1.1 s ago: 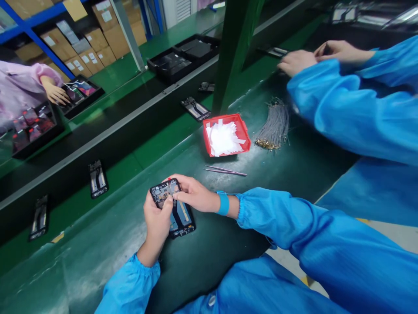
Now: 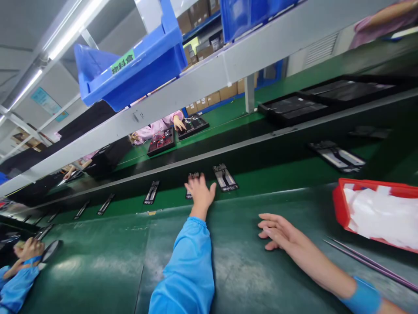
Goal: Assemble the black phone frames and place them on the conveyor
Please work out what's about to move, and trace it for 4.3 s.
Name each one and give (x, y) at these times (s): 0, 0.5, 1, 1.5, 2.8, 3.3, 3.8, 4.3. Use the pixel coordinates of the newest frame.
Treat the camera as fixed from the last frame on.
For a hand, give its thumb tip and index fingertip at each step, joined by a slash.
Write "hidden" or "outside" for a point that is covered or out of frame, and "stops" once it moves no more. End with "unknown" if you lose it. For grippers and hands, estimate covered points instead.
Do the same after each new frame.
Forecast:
black phone frame: (193, 183) (219, 182) (278, 218) (271, 211) (281, 215) (296, 219) stops
left hand: (215, 186)/(205, 176) (225, 198)/(210, 180) (253, 230)/(247, 225) (247, 217)/(244, 212) (242, 212)/(233, 202) (259, 223)/(243, 206) (263, 228)/(247, 212) (261, 226)/(249, 213)
right hand: (265, 224)/(258, 218) (259, 230)/(253, 226) (267, 229)/(275, 226) (255, 240)/(256, 234) (274, 231)/(265, 221) (268, 226)/(264, 222) (271, 229)/(266, 224) (269, 231)/(265, 225)

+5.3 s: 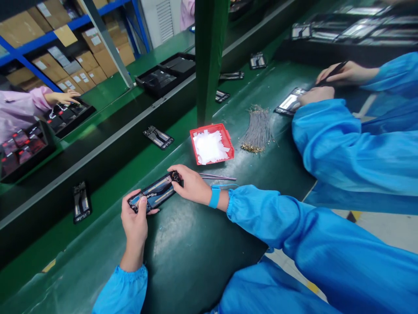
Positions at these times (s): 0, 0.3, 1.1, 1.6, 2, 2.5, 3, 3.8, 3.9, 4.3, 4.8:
black phone frame: (155, 193) (160, 194) (161, 207) (156, 215) (161, 219) (160, 221) (156, 209) (127, 162) stops
black phone frame: (81, 201) (81, 201) (81, 201) (81, 201) (81, 201) (81, 201) (81, 201) (102, 180) (102, 180) (148, 195) (157, 208)
left hand: (145, 196)/(139, 191) (155, 201)/(145, 195) (159, 200)/(154, 194) (162, 201)/(154, 191) (168, 206)/(160, 196) (166, 205)/(161, 201) (152, 197)/(150, 189) (119, 184)/(98, 180) (116, 187)/(91, 182) (149, 200)/(146, 197) (163, 209)/(160, 197)
right hand: (175, 182)/(168, 171) (166, 189)/(168, 169) (166, 203)/(164, 190) (166, 200)/(162, 192) (166, 203)/(164, 197) (169, 207)/(162, 200) (163, 199)/(159, 189) (160, 197)/(161, 202) (160, 199)/(162, 204) (164, 206)/(161, 202) (168, 200)/(176, 198)

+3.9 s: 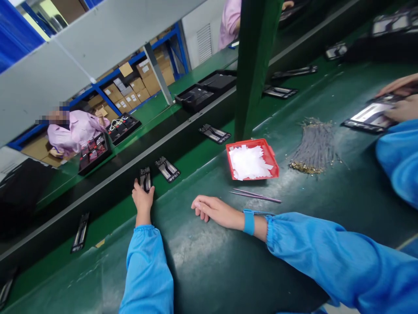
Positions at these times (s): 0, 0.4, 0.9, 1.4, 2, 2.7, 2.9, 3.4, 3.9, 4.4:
black phone frame: (145, 180) (188, 197) (196, 209) (185, 198) (186, 199) (192, 208) (195, 207) (198, 205) stops
left hand: (153, 187)/(134, 180) (182, 203)/(179, 201) (194, 215)/(192, 203) (186, 206)/(185, 199) (188, 205)/(184, 198) (179, 206)/(178, 199) (190, 209)/(182, 195) (197, 212)/(187, 199) (196, 212)/(189, 202) (194, 210)/(188, 204)
right hand: (193, 204)/(193, 210) (195, 212)/(193, 208) (200, 207)/(208, 207) (198, 215)/(195, 213) (244, 154)/(240, 152) (205, 205)/(195, 202) (204, 200)/(202, 203) (200, 211)/(196, 209) stops

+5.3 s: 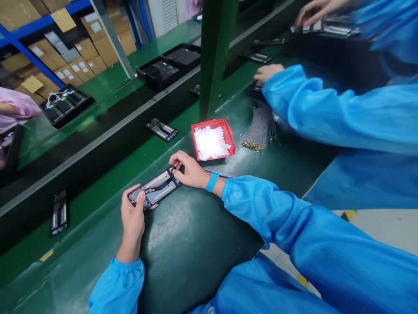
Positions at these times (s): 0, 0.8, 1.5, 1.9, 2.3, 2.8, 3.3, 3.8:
black phone frame: (155, 188) (157, 189) (161, 192) (156, 197) (162, 197) (168, 212) (165, 215) (160, 216)
left hand: (145, 191)/(139, 186) (150, 196)/(140, 192) (158, 203)/(146, 198) (149, 196)/(143, 192) (148, 196)/(147, 185) (164, 202)/(156, 193) (161, 202)/(156, 197) (155, 200)/(150, 195)
right hand: (174, 171)/(170, 166) (170, 179)/(165, 164) (158, 200)/(162, 169) (161, 199)/(161, 178) (169, 192)/(161, 187) (162, 201)/(159, 192) (162, 206)/(157, 199) (161, 207)/(157, 200)

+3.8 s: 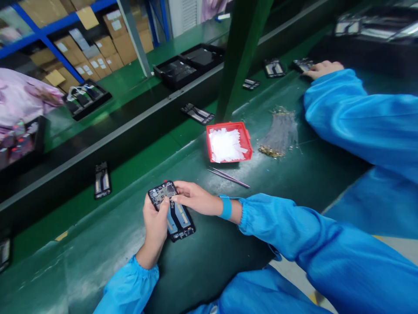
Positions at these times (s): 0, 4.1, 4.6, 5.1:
black phone frame: (172, 211) (139, 152) stops
black phone frame: (102, 180) (158, 204) (156, 206) (156, 202)
left hand: (167, 195)/(162, 190) (178, 197)/(172, 191) (176, 198)/(172, 192) (169, 198)/(169, 194)

